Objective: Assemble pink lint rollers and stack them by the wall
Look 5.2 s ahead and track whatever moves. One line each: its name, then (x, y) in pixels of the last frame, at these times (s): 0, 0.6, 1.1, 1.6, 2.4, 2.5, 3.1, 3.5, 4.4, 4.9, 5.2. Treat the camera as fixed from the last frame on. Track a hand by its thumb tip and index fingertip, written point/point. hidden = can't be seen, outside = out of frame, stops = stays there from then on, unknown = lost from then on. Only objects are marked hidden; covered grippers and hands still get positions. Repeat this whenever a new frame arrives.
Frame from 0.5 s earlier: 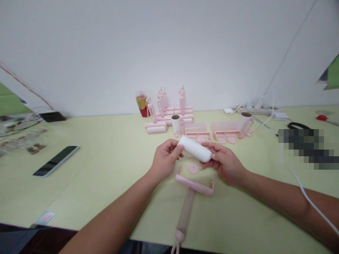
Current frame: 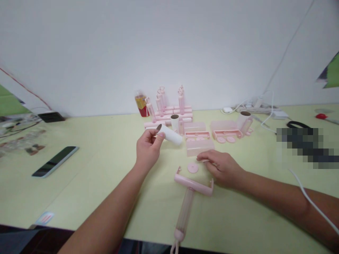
pink roller frame: (194, 184) (194, 184) (194, 184) (197, 188) (186, 156) (185, 152) (183, 169) (188, 171) (190, 165) (195, 150) (198, 152)
clear pink handle tube: (185, 210) (185, 210) (185, 210) (183, 211) (206, 173) (205, 170) (200, 172) (205, 172) (208, 161) (211, 143) (211, 142)
pink heart-loop handle cap: (177, 239) (177, 239) (177, 239) (175, 239) (225, 185) (224, 179) hidden hidden hidden hidden hidden
left hand: (164, 135)/(162, 135) (171, 140)/(169, 134) (179, 150)/(179, 148) (196, 186)/(195, 177) (190, 164)/(182, 166) (190, 162)/(181, 165) (186, 168)/(194, 167) (189, 171)/(197, 169) (192, 160)/(197, 159) (192, 155)/(191, 155) (196, 155)/(194, 157)
right hand: (206, 162)/(198, 159) (201, 171)/(197, 169) (202, 168)/(200, 165) (206, 155)/(201, 149) (209, 151)/(203, 151) (207, 153)/(202, 155) (205, 178)/(199, 178) unknown

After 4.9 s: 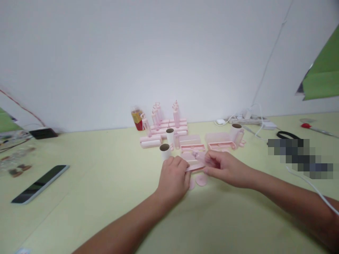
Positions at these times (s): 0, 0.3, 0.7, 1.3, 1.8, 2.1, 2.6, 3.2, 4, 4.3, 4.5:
clear pink handle tube: (206, 159) (207, 158) (207, 157) (205, 156) (200, 187) (185, 180) (193, 190) (191, 194) (155, 176) (155, 174) (156, 172)
pink heart-loop handle cap: hidden hidden hidden hidden hidden (200, 182) (202, 187) (201, 189) (179, 154) (176, 162) (176, 164)
left hand: (189, 171)/(188, 171) (193, 171)/(191, 172) (197, 192)/(192, 175) (201, 184)/(197, 171) (196, 192)/(194, 186) (181, 186)/(179, 184) (195, 198)/(194, 196) (191, 204)/(192, 198) (157, 175)/(161, 163) (156, 175)/(156, 167) (159, 171)/(158, 162)
right hand: (205, 169)/(215, 168) (208, 168)/(213, 168) (208, 166)/(213, 166) (207, 167)/(212, 167) (208, 205)/(205, 198) (194, 185)/(205, 197) (194, 189)/(207, 209) (191, 191)/(209, 205) (180, 155)/(190, 161) (176, 160)/(183, 162) (177, 162)/(182, 162)

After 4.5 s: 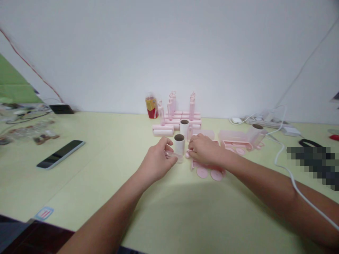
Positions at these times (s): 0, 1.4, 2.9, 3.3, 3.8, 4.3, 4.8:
clear pink handle tube: (176, 157) (182, 151) (194, 146) stops
white lint paper roll: (163, 132) (163, 132) (165, 130) (196, 144) (226, 164) (218, 172) (231, 180)
pink roller frame: (163, 127) (163, 127) (166, 125) (196, 133) (220, 153) (213, 161) (227, 168)
clear handle with pink heart loop: (161, 112) (161, 112) (158, 110) (152, 110) (185, 155) (185, 147) (195, 154)
translucent pink roller cover: hidden hidden (167, 132) (202, 148) (269, 161) (245, 158) (254, 156)
left hand: (173, 158)/(173, 149) (184, 155)/(180, 151) (166, 122)/(161, 124) (184, 131)/(177, 130) (216, 162)/(208, 153) (210, 162)/(204, 157) (231, 175)/(216, 171)
right hand: (190, 152)/(194, 154) (186, 141)/(187, 144) (233, 194)/(227, 193) (233, 198)/(225, 170) (268, 172)/(266, 145) (253, 166)/(245, 151) (253, 167)/(247, 146)

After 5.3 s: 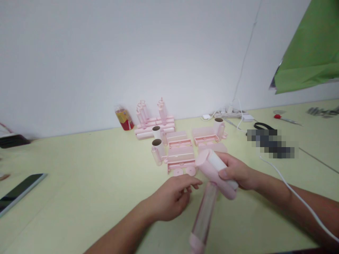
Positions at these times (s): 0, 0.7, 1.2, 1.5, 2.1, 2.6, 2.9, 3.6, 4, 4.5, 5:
white lint paper roll: (221, 169) (212, 179) (210, 177) (212, 181) (211, 180) (209, 197) (209, 195) (205, 199) (196, 190) (201, 171) (201, 173)
pink roller frame: (215, 177) (207, 187) (206, 186) (207, 189) (206, 188) (207, 210) (206, 208) (203, 211) (197, 207) (194, 179) (193, 180)
clear handle with pink heart loop: (204, 217) (196, 218) (193, 216) (197, 220) (192, 216) (196, 239) (196, 237) (198, 242) (195, 240) (171, 203) (175, 196)
left hand: (193, 198)/(204, 190) (173, 177)/(165, 177) (173, 173)/(168, 172) (177, 178)/(168, 182) (178, 175)/(169, 178) (202, 189)/(193, 182) (199, 191)/(189, 182) (201, 190)/(184, 188) (195, 180)/(178, 183) (195, 180)/(192, 177) (195, 182)/(190, 182)
right hand: (219, 178)/(204, 168) (209, 186)/(200, 181) (209, 182)/(197, 177) (209, 184)/(198, 181) (208, 181)/(198, 180) (202, 203)/(196, 198) (202, 201)/(198, 197) (202, 202)/(198, 201) (194, 192)/(189, 191) (200, 167)/(197, 165) (205, 170)/(199, 165)

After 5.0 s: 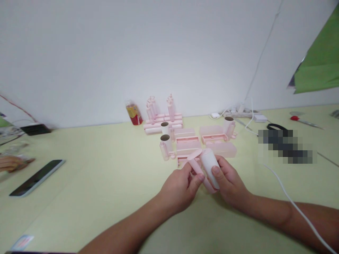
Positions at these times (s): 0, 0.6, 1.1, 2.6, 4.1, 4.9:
white lint paper roll: (211, 168) (217, 161) (210, 165) (216, 156) (242, 134) (238, 151)
pink roller frame: (201, 174) (207, 166) (204, 174) (205, 181) (228, 182) (223, 155)
clear handle with pink heart loop: (182, 188) (187, 183) (172, 176) stops
pink round end cap: (206, 152) (213, 145) (202, 152) (210, 142) (238, 116) (222, 142)
left hand: (202, 176)/(197, 177) (189, 189)/(187, 187) (186, 178)/(185, 175) (194, 181)/(191, 179) (213, 185)/(213, 181) (217, 154)/(216, 146)
right hand: (214, 166)/(207, 161) (218, 157)/(211, 157) (210, 165)/(204, 160) (217, 150)/(212, 152) (243, 136)/(239, 126) (238, 154)/(228, 144)

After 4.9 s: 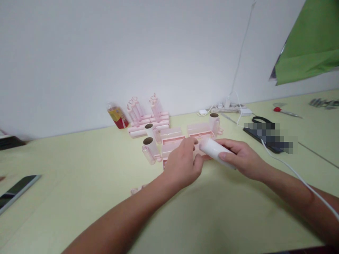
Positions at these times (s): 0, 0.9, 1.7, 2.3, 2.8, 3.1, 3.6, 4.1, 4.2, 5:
white lint paper roll: (218, 152) (208, 184) (200, 171) (196, 165) (189, 158) (189, 157) (192, 159) (235, 155) (237, 169) (231, 204)
pink round end cap: hidden hidden (219, 175) (215, 167) (212, 166) (208, 170) (203, 169) stops
pink round end cap: (202, 144) (189, 179) (178, 166) (174, 164) (167, 159) (167, 159) (169, 161) (190, 183) (192, 186) (204, 181)
left hand: (199, 157)/(198, 147) (200, 189)/(187, 177) (186, 170)/(177, 163) (183, 168)/(175, 161) (175, 161)/(167, 157) (175, 161)/(166, 157) (178, 163)/(168, 159) (201, 188)/(192, 181) (202, 191)/(195, 185) (202, 187)/(200, 180)
right hand: (218, 155)/(209, 146) (208, 185)/(199, 177) (219, 173)/(202, 164) (216, 165)/(206, 156) (213, 166)/(210, 164) (211, 171)/(211, 174) (209, 168)/(203, 161) (236, 147)/(226, 142) (234, 158)/(216, 156) (229, 217)/(220, 201)

